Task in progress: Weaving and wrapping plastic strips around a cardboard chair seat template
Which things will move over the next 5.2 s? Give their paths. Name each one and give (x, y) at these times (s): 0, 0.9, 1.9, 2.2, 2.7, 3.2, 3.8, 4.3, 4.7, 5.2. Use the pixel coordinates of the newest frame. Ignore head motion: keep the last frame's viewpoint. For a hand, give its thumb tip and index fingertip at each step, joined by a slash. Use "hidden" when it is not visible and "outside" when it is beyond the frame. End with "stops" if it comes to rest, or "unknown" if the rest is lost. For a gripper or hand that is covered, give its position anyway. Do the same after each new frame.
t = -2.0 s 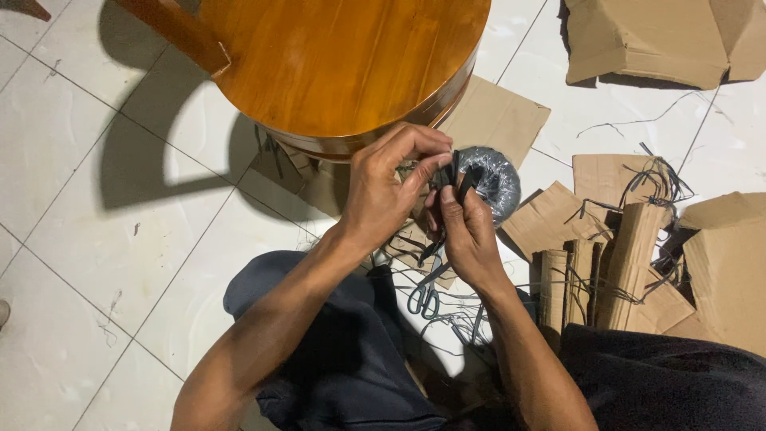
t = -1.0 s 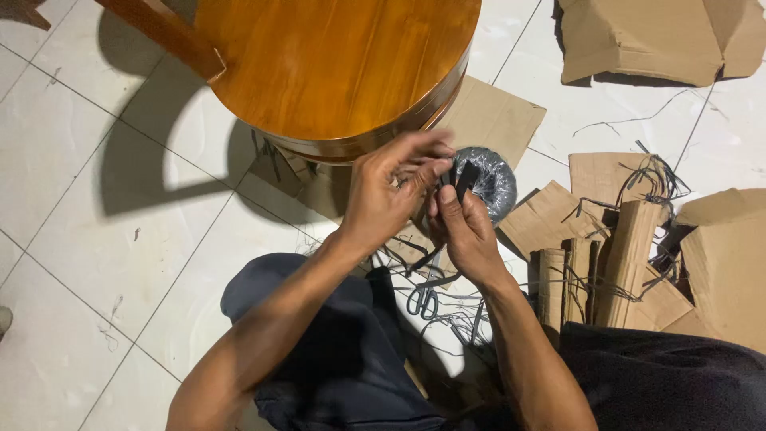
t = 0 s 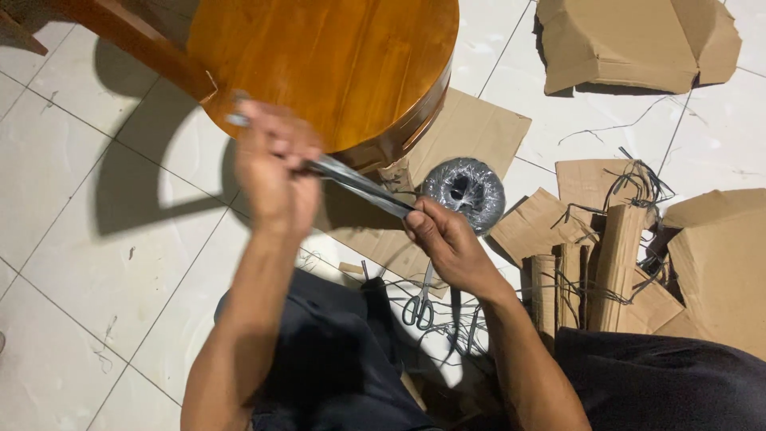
bundle of black plastic strips: (357, 183) (342, 183) (395, 183) (385, 167) (385, 174) (384, 161) (380, 171) (375, 172) (376, 179) (376, 181)
green-handled scissors: (423, 297) (423, 297) (428, 288) (432, 297) (430, 287) (422, 255) (450, 228) (441, 230) (450, 228) (454, 229)
left hand: (244, 102)/(266, 133) (126, 124)/(33, 157) (401, 184)/(392, 197) (381, 166)/(377, 184) (382, 172)/(378, 189) (379, 162)/(375, 181) (372, 168)/(372, 186) (370, 169)/(365, 187) (372, 175)/(367, 195) (369, 176)/(364, 198)
right hand: (412, 215)/(408, 237) (449, 197)/(451, 222) (417, 304)/(426, 298) (417, 326)/(433, 317) (415, 304)/(419, 313) (420, 278)/(394, 274) (448, 245)/(426, 250) (427, 247)/(425, 255) (452, 249)/(424, 252) (453, 251)/(431, 255)

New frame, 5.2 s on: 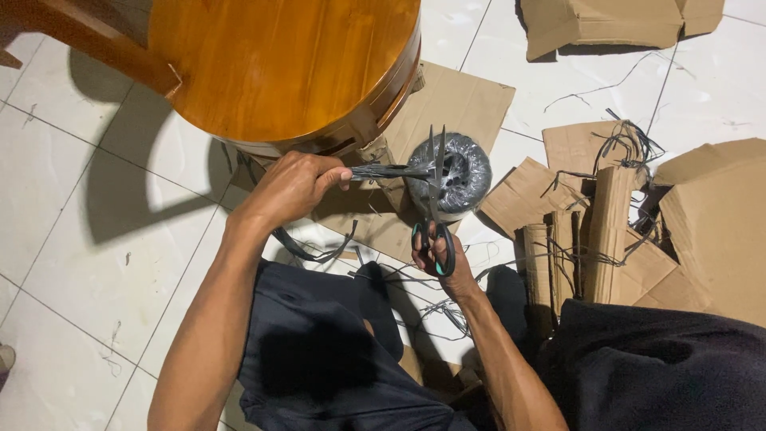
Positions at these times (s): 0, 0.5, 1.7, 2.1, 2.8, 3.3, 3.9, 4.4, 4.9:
bundle of black plastic strips: (349, 174) (351, 178) (345, 150) (415, 164) hidden hidden (423, 163) (321, 114) (311, 157)
green-handled scissors: (433, 215) (433, 215) hidden (419, 262) stops
roll of black plastic twine: (450, 174) (450, 174) (447, 176) (511, 111) (758, 76) outside outside hidden hidden
left hand: (341, 170)/(340, 192) (343, 173)/(339, 197) (338, 157)/(335, 179) (402, 168)/(390, 187) unknown
right hand: (437, 238)/(417, 243) (431, 239)/(426, 248) (439, 220)/(444, 187) (517, 151)/(513, 128) (699, 114)/(741, 92) outside (736, 54)/(750, 43) (400, 180)/(392, 176) (391, 173)/(410, 214)

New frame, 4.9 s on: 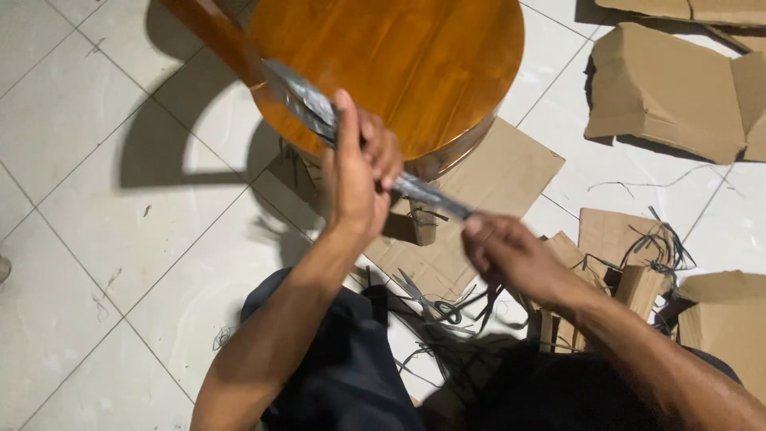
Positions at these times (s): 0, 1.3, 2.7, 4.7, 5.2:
bundle of black plastic strips: (401, 182) (520, 122) (649, 217) (264, 259) (214, 236)
round-seat wooden chair: (389, 62) (396, 74) (391, 101) (264, 27) (264, 27)
left hand: (331, 98)/(365, 136) (293, 86)/(267, 81) (329, 133)/(293, 111) (245, 223)/(279, 238) (237, 213)/(266, 216)
right hand: (467, 218)/(471, 262) (492, 113)/(502, 119) (680, 124)/(668, 153) unknown

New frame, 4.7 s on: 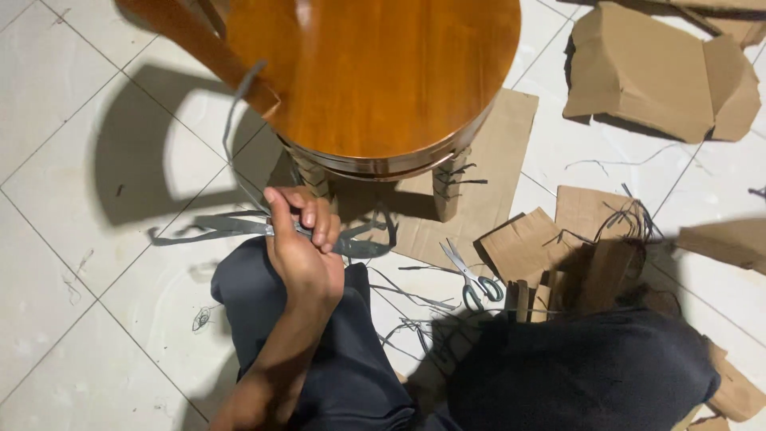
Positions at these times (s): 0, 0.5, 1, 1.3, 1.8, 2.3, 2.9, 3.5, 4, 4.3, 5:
bundle of black plastic strips: (281, 230) (225, 209) (236, 211) (240, 223) (278, 154) (212, 150) (246, 58) outside outside (240, 45) (199, 79)
rounded cardboard seat template: hidden hidden (469, 117) (422, 108) (411, 48) (416, 57) (414, 60) (454, 67) (439, 85) (442, 83) (448, 93)
left hand: (263, 193)/(297, 208) (249, 186)/(279, 190) (285, 193)/(293, 188) (286, 198)/(290, 198) (318, 145)/(316, 143) (253, 126)/(238, 123) (302, 79)/(268, 84) (322, 6)/(293, 7) outside/(282, 1) (264, 38)/(254, 53) (211, 56)/(245, 79)

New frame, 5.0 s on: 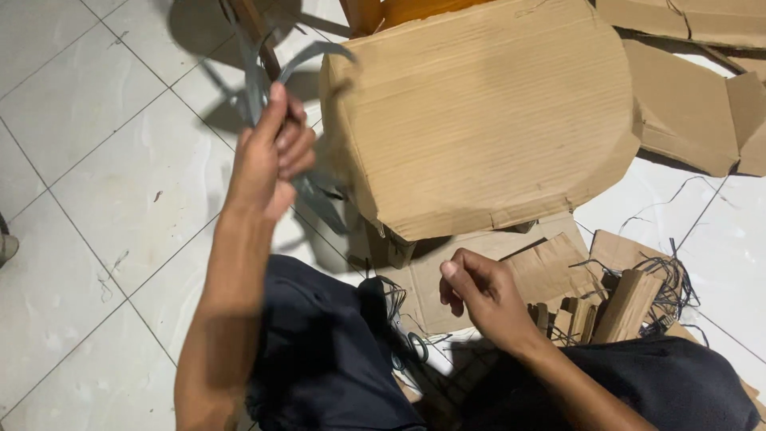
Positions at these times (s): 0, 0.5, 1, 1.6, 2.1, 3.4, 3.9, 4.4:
bundle of black plastic strips: (263, 114) (427, 292) (409, 266) (474, 267) (482, 270) (484, 322) stops
single black plastic strip: hidden hidden hidden hidden (468, 266) (554, 224) (499, 180) (490, 184)
left hand: (277, 95)/(303, 115) (393, 231)/(396, 268) (303, 190)/(325, 227) (403, 316)/(407, 292) (456, 289)/(465, 259) (484, 271)/(495, 263) (492, 172)/(490, 166) (482, 185)/(478, 182)
right hand: (448, 267)/(448, 296) (452, 314)/(449, 321) (517, 294)/(517, 313) (493, 275)/(495, 278) (491, 281)/(491, 276) (538, 241)/(513, 267) (479, 226)/(470, 221) (499, 197)/(493, 201)

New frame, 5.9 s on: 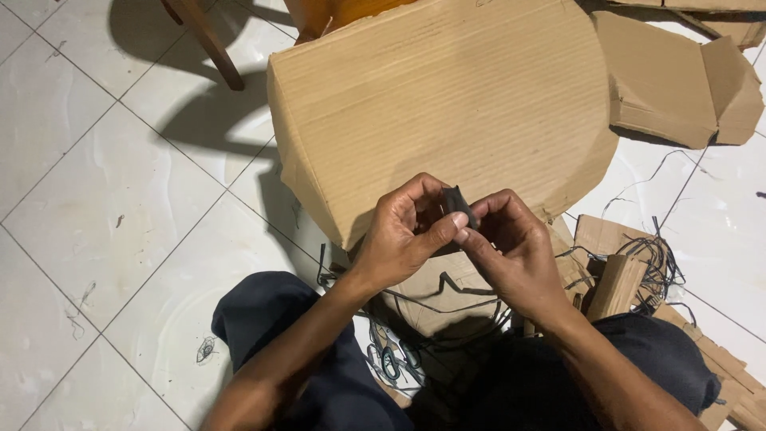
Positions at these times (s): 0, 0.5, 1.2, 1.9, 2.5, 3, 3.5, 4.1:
single black plastic strip: (461, 212) (462, 215) (461, 221) (459, 222) (463, 228) stops
left hand: (466, 219)/(461, 210) (463, 220)/(457, 205) (460, 220)/(459, 209) (456, 203)/(458, 200) (461, 212)/(461, 200) (464, 225)/(462, 214) (462, 221)/(459, 214) (459, 218)/(457, 212)
right hand: (453, 236)/(468, 220) (465, 233)/(481, 221) (463, 234)/(469, 216) (462, 235)/(477, 222) (471, 225)/(476, 211) (469, 230)/(480, 209) (470, 223)/(475, 215) (472, 221)/(478, 211)

